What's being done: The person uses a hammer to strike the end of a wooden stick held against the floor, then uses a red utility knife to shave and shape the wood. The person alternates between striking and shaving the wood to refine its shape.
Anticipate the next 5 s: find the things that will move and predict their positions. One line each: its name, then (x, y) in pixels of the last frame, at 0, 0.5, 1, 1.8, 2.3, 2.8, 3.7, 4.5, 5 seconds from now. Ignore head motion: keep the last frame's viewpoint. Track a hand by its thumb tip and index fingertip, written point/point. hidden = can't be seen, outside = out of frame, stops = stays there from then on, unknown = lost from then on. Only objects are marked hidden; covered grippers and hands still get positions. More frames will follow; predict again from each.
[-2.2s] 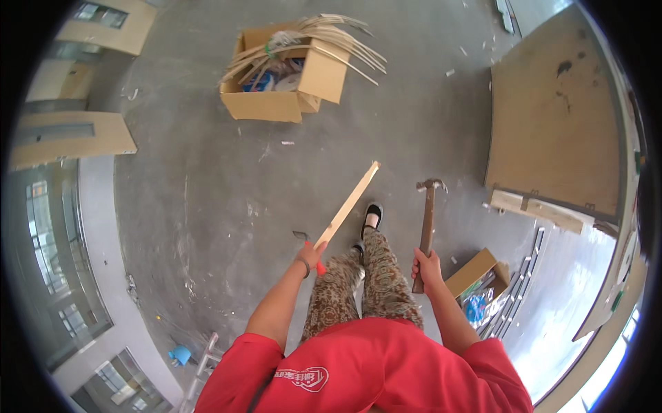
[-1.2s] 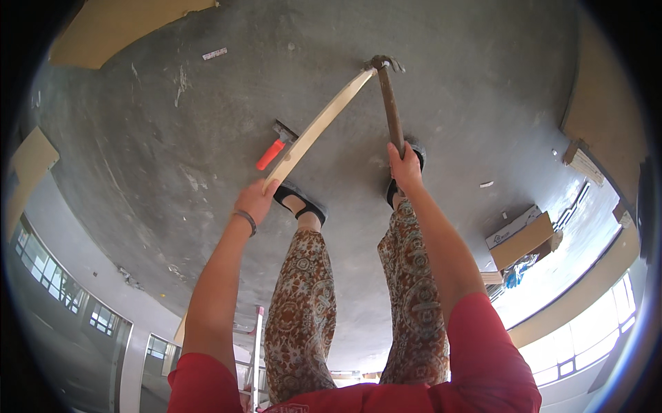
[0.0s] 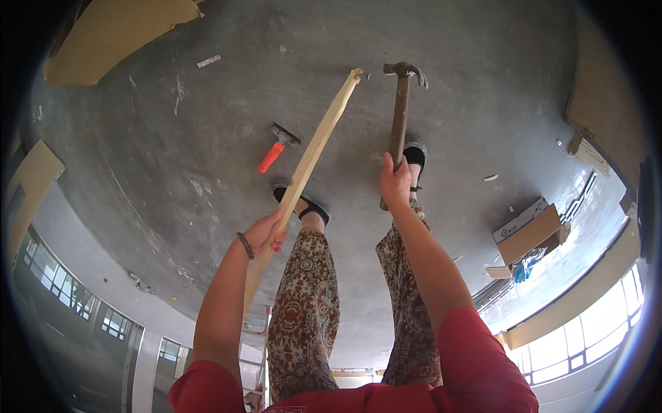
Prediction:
long wooden stick: (293, 193) (297, 204) (290, 215) (290, 227) (295, 230) (295, 234) (299, 239) (305, 225) (306, 226)
claw hammer with wooden handle: (399, 126) (396, 105) (397, 121) (391, 123) (405, 106) (405, 113) (408, 121) (394, 139) (403, 142)
left hand: (281, 205)/(286, 229) (286, 212)/(291, 237) (280, 214)/(288, 243) (283, 216)/(293, 245) (287, 219)/(300, 244) (288, 223)/(303, 247) (292, 229)/(307, 253) (304, 234)/(310, 234) (304, 237)/(313, 235)
right hand: (386, 153)/(392, 158) (391, 129)/(403, 134) (401, 159)/(413, 156) (401, 155)/(414, 152) (411, 141)/(423, 140) (410, 154)/(421, 151) (413, 162)/(424, 160) (401, 172)/(411, 168) (413, 175)/(423, 173)

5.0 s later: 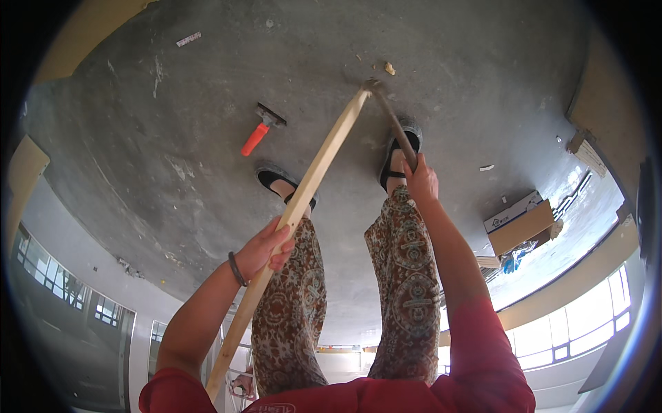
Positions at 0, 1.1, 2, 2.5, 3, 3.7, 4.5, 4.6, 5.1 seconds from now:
long wooden stick: (292, 217) (294, 212) (269, 195) (267, 194) (260, 186) (268, 189) (287, 212) (286, 211) (256, 203)
claw hammer with wooden handle: (396, 126) (406, 117) (399, 124) (396, 122) (397, 115) (399, 129) (323, 112) (323, 109) (408, 117)
left hand: (289, 228)/(299, 225) (292, 229)/(297, 224) (266, 210)/(258, 202) (261, 206)/(254, 195) (255, 201)/(249, 190) (259, 203)/(254, 197) (279, 219)/(289, 232) (280, 249)/(273, 241) (242, 230)/(232, 233)
right hand: (406, 162)/(416, 160) (406, 160)/(416, 158) (409, 159)/(421, 159) (408, 159)/(420, 159) (404, 155)/(414, 153) (404, 166)/(416, 162) (309, 152)/(313, 147) (311, 148)/(316, 144) (407, 159)/(416, 160)

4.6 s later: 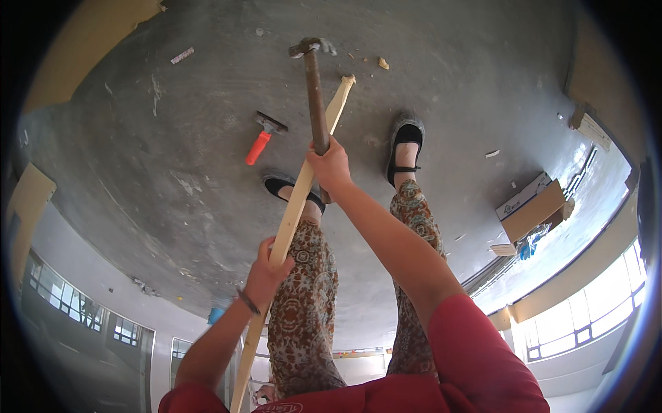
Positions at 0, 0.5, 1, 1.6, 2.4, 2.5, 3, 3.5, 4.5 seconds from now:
long wooden stick: (292, 217) (262, 212) (257, 206) (264, 209) (276, 235) (280, 240) (296, 233) (313, 245) (335, 252)
claw hammer with wooden handle: (318, 112) (404, 110) (389, 115) (391, 114) (425, 93) (414, 87) stops
red-handled scraper knife: (263, 138) (263, 138) (263, 138) (263, 138) (263, 138) (263, 138) (273, 136) (383, 128) (366, 110)
left hand: (289, 255)/(282, 248) (249, 239)/(240, 244) (245, 227)/(239, 229) (253, 228)/(251, 232) (274, 255)/(263, 256) (276, 266)/(265, 267) (287, 271)/(278, 272) (313, 287)/(305, 279) (337, 293)/(335, 266)
right hand: (311, 152)/(315, 147) (408, 152)/(417, 153) (402, 147)/(412, 148) (405, 151)/(415, 149) (423, 120)/(434, 119) (419, 116)/(436, 101) (267, 151)/(268, 135) (388, 140)/(385, 118) (367, 115)/(369, 110)

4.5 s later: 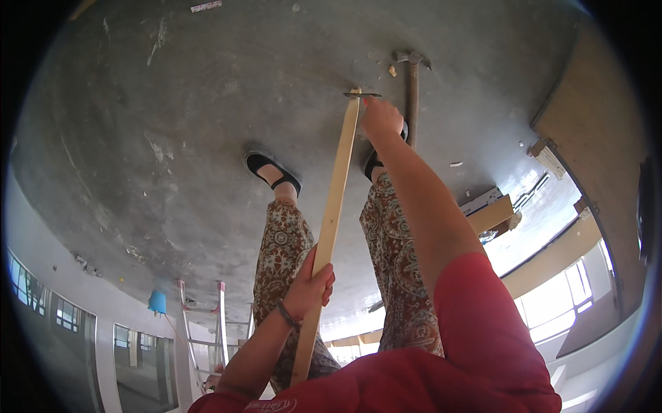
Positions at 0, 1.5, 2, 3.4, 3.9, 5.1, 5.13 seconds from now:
long wooden stick: (329, 229) (314, 213) (327, 217) (327, 223) (328, 218) (289, 221) (289, 221)
red-handled scraper knife: (368, 104) (363, 101) (364, 93) (368, 97) (367, 94) (345, 92) (342, 90)
left hand: (331, 268)/(325, 244) (308, 263)/(305, 242) (325, 270)/(315, 242) (322, 267)/(317, 240) (327, 269)/(317, 240) (286, 262)/(285, 245) (287, 263)/(285, 245)
right hand: (369, 109)/(369, 104) (365, 111)/(370, 97) (359, 103)/(361, 97) (370, 104)/(370, 101) (363, 109)/(367, 105) (346, 99)/(346, 92) (344, 99)/(344, 92)

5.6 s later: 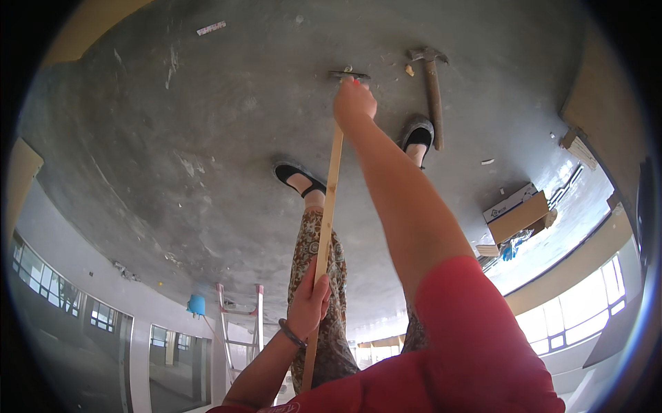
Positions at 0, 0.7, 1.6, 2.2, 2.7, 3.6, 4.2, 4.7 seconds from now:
long wooden stick: (327, 225) (316, 233) (324, 234) (326, 227) (318, 223) (282, 244) (306, 243) (322, 244)
red-handled scraper knife: (354, 83) (344, 91) (343, 83) (352, 77) (349, 68) (379, 107) (346, 115) (356, 118)
left hand: (327, 279)/(319, 257) (318, 279)/(309, 251) (330, 280)/(313, 253) (329, 283)/(317, 250) (315, 284)/(307, 252) (289, 299)/(269, 274) (304, 299)/(288, 267) (321, 308)/(307, 273)
right hand: (348, 91)/(353, 88) (337, 107)/(339, 93) (337, 91)/(341, 89) (346, 89)/(351, 79) (347, 77)/(349, 82) (377, 124)/(391, 106) (346, 136)/(346, 115) (356, 138)/(356, 121)

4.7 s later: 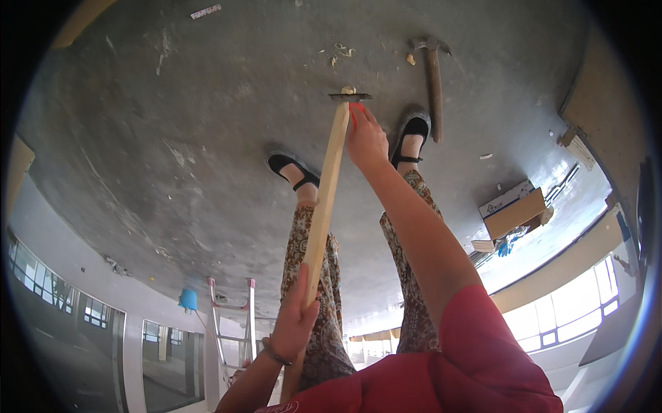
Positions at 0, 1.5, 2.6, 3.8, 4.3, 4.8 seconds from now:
long wooden stick: (318, 237) (292, 221) (271, 212) (288, 225) (281, 220) (287, 226)
claw hammer with wooden handle: (434, 88) (434, 88) (381, 89) (377, 105) (361, 115) (355, 103)
red-handled scraper knife: (355, 107) (381, 122) stops
left hand: (316, 305)/(301, 269) (283, 296)/(270, 264) (269, 252)/(258, 224) (287, 267)/(273, 236) (281, 260)/(266, 232) (279, 287)/(265, 261)
right hand: (355, 127)/(355, 110) (419, 111)/(438, 98) (386, 99)/(382, 113) (379, 140)/(391, 113) (379, 151)/(387, 121) (356, 113)/(369, 104)

